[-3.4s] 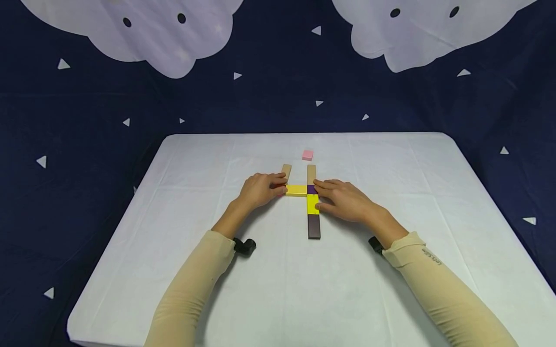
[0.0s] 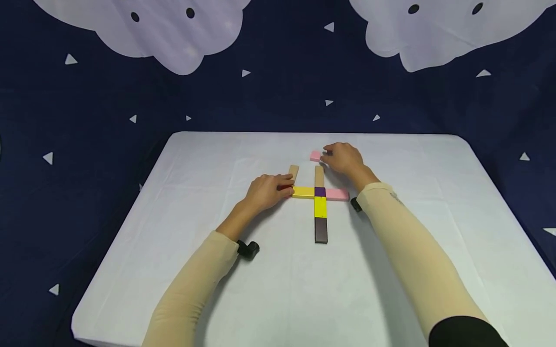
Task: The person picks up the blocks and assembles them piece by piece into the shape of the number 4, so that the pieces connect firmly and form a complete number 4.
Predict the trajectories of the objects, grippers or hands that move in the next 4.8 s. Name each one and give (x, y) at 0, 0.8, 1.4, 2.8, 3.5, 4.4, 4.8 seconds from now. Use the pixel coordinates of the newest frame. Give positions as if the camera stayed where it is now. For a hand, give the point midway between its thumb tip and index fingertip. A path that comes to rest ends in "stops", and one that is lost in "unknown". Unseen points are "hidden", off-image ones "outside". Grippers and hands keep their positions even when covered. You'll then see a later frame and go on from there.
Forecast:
small pink square block: (315, 156) (314, 156) (306, 157) (295, 160) stops
right hand: (324, 153) (317, 156) (308, 156) (300, 159) (299, 160) (307, 160) (311, 164)

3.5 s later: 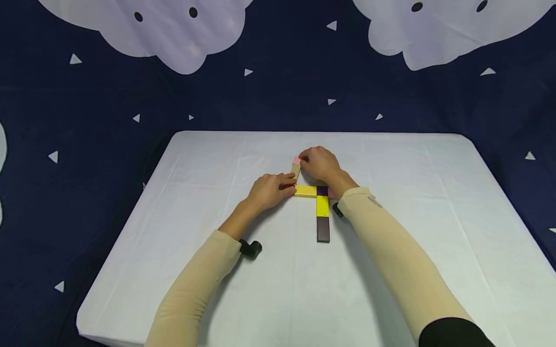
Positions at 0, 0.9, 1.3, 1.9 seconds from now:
right hand: (301, 159) (309, 160) (314, 163) unknown

